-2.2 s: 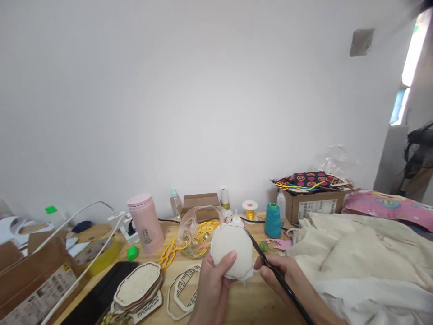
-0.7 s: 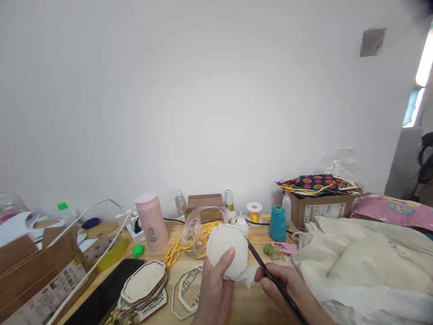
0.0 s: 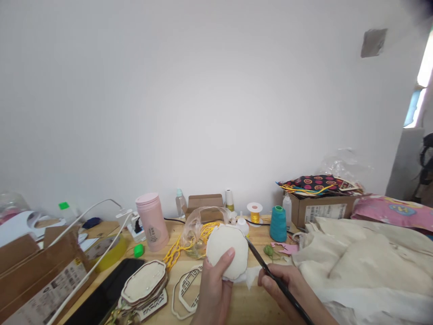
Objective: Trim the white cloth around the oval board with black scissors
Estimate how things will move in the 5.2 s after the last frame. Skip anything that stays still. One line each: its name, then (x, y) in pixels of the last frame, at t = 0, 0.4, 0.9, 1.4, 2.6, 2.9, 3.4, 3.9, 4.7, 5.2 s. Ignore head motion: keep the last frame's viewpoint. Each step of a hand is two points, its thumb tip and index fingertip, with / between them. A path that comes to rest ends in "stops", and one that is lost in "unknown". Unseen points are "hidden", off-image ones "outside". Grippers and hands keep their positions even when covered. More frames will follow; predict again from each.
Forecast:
oval board with white cloth: (227, 252) (227, 252) (227, 251) (226, 252) (224, 250) (225, 252) (225, 252) (227, 253) (237, 259) (240, 262)
left hand: (232, 246)/(221, 229) (232, 246)/(220, 230) (231, 246)/(218, 230) (231, 245)/(219, 229) (228, 245)/(218, 227) (230, 246)/(218, 228) (231, 247)/(219, 229) (231, 248)/(222, 230) (242, 254)/(236, 234) (247, 255)/(242, 236)
right hand: (260, 274)/(265, 292) (255, 277)/(271, 293) (258, 274)/(269, 293) (255, 278)/(272, 292) (267, 280)/(269, 284) (261, 279)/(270, 292) (259, 279)/(276, 294) (264, 283)/(264, 289) (266, 275)/(269, 288) (265, 272)/(270, 287)

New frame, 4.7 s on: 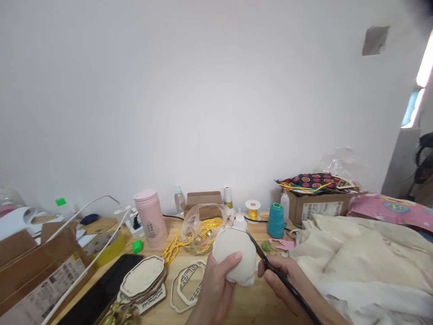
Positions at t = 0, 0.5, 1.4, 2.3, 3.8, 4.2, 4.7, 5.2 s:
oval board with white cloth: (235, 255) (238, 257) (235, 256) (227, 250) (246, 271) (255, 264) (233, 253) (231, 254)
black scissors: (271, 266) (273, 267) (278, 267) (272, 267) (284, 264) (287, 258) (278, 257) (277, 262)
left hand: (240, 250)/(235, 230) (245, 251)/(240, 232) (244, 254)/(237, 231) (233, 245)/(225, 226) (246, 265)/(264, 265) (254, 266)/(263, 247) (239, 247)/(231, 230) (237, 248)/(230, 240)
right hand: (263, 270)/(267, 282) (263, 267)/(267, 281) (264, 271)/(282, 282) (265, 270)/(270, 282) (267, 263)/(265, 244) (268, 253)/(271, 243) (271, 259)/(262, 251) (263, 265)/(275, 275)

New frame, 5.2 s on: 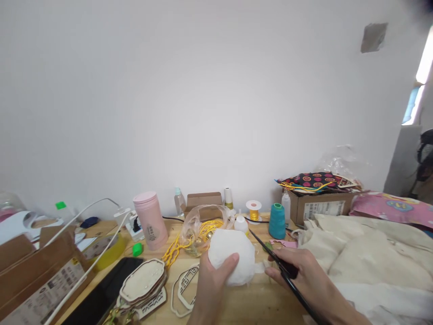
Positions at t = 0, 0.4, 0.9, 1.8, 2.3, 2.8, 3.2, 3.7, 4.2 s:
oval board with white cloth: (231, 256) (229, 256) (229, 257) (228, 256) (239, 260) (252, 252) (225, 246) (224, 247) (237, 252)
black scissors: (279, 264) (277, 266) (277, 267) (276, 260) (282, 256) (291, 256) (277, 250) (269, 268) (270, 268)
left hand: (237, 250)/(230, 242) (236, 250)/(229, 243) (234, 249)/(225, 238) (232, 249)/(225, 239) (244, 259)/(249, 251) (252, 270)/(241, 227) (230, 243)/(217, 224) (228, 242)/(217, 224) (244, 246)/(237, 229)
right hand: (265, 268)/(276, 277) (265, 275)/(281, 279) (265, 273)/(283, 281) (267, 262)/(261, 261) (279, 254)/(265, 257) (267, 257)/(271, 247) (274, 260)/(260, 246) (261, 275)/(255, 277) (263, 267)/(255, 279)

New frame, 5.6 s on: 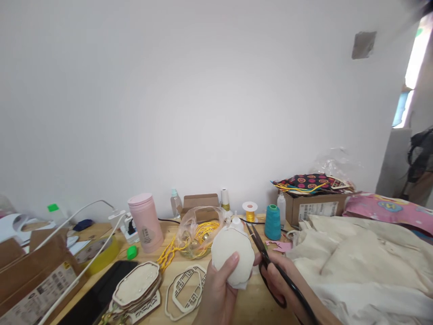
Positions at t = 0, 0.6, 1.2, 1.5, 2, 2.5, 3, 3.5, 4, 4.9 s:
black scissors: (269, 264) (267, 265) (265, 267) (265, 267) (266, 267) (269, 266) (270, 267) (268, 270) (269, 269) (267, 272)
left hand: (238, 250)/(228, 233) (233, 248)/(225, 231) (239, 249)/(232, 230) (240, 249)/(237, 232) (239, 250)/(233, 231) (237, 250)/(227, 230) (235, 250)/(223, 229) (235, 252)/(222, 231) (239, 254)/(226, 234) (237, 253)/(226, 233)

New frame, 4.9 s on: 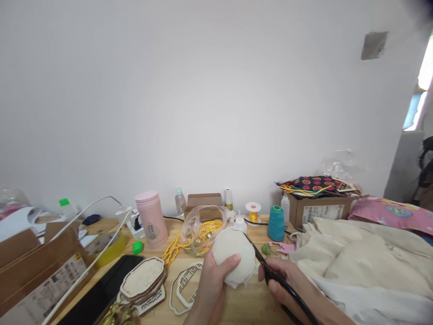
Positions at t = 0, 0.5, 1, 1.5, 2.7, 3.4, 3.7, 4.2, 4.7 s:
oval board with white cloth: (233, 256) (230, 254) (239, 261) (242, 262) (244, 258) (245, 258) (235, 251) (241, 254) (241, 254)
black scissors: (270, 271) (270, 273) (273, 268) (275, 268) (285, 260) (279, 258) (274, 258) (269, 265) (271, 264)
left hand: (240, 251)/(229, 232) (237, 250)/(229, 230) (246, 259)/(241, 241) (248, 262)/(241, 242) (249, 261)/(243, 240) (250, 258)/(251, 244) (235, 252)/(239, 246) (247, 255)/(240, 235) (249, 256)/(242, 237)
right hand: (268, 280)/(264, 284) (266, 275)/(259, 281) (260, 272)/(266, 281) (260, 269)/(277, 282) (266, 253)/(268, 250) (264, 253)/(264, 250) (266, 256)/(258, 251) (262, 264)/(267, 289) (262, 264)/(266, 282)

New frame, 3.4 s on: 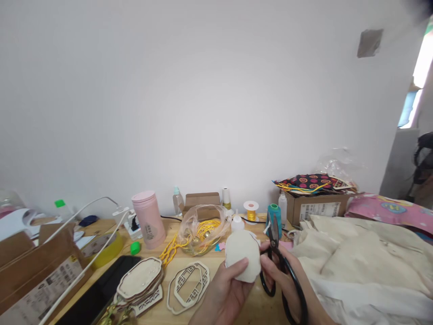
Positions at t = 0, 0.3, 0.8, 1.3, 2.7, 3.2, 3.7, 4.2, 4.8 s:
oval board with white cloth: (242, 256) (233, 250) (238, 253) (238, 253) (233, 251) (239, 255) (233, 252) (230, 251) (228, 253)
black scissors: (276, 256) (271, 256) (265, 264) (268, 262) (264, 265) (268, 262) (270, 263) (271, 265) (273, 266)
left hand: (247, 257)/(248, 243) (233, 251)/(236, 245) (244, 254)/(237, 234) (246, 255)/(239, 236) (242, 252)/(239, 238) (247, 255)/(242, 242) (242, 254)/(238, 244) (239, 252)/(234, 244) (237, 256)/(234, 243)
right hand: (261, 252)/(261, 248) (262, 255)/(255, 249) (258, 263)/(264, 288) (259, 263)/(263, 281) (264, 269)/(254, 276) (258, 265)/(255, 276) unknown

